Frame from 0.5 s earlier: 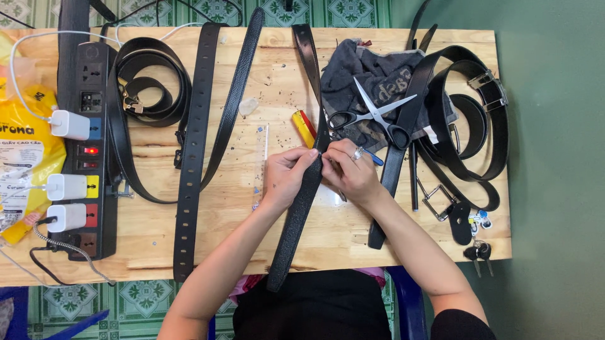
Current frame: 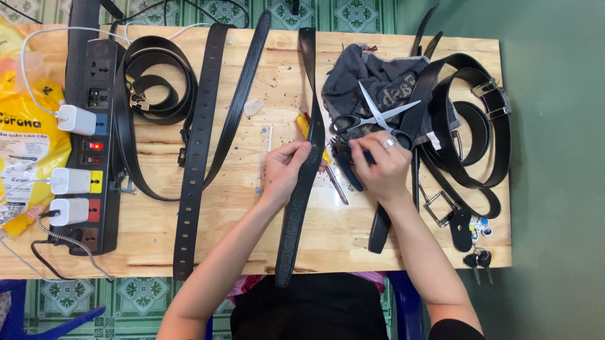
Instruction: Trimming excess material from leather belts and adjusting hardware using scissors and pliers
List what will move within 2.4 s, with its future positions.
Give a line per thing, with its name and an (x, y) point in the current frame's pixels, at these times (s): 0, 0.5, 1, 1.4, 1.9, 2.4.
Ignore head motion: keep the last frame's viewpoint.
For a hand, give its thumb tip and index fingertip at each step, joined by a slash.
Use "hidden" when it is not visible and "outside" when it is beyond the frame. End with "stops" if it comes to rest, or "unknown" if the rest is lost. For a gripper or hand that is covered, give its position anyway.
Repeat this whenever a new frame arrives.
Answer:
black textured leather belt strap: (311, 159) (302, 153) (299, 153) (308, 149) stops
blue-handled pliers: (347, 164) (345, 161) (348, 155) (346, 153) (341, 153) (340, 156)
left hand: (313, 143)/(318, 147) (310, 143)/(310, 135) (310, 145)/(299, 136) (321, 153)/(317, 140) stops
right hand: (354, 138)/(357, 144) (340, 171)/(364, 162) (342, 163)/(343, 149) (334, 154)/(343, 133) (331, 155)/(339, 134) (332, 156)/(337, 136)

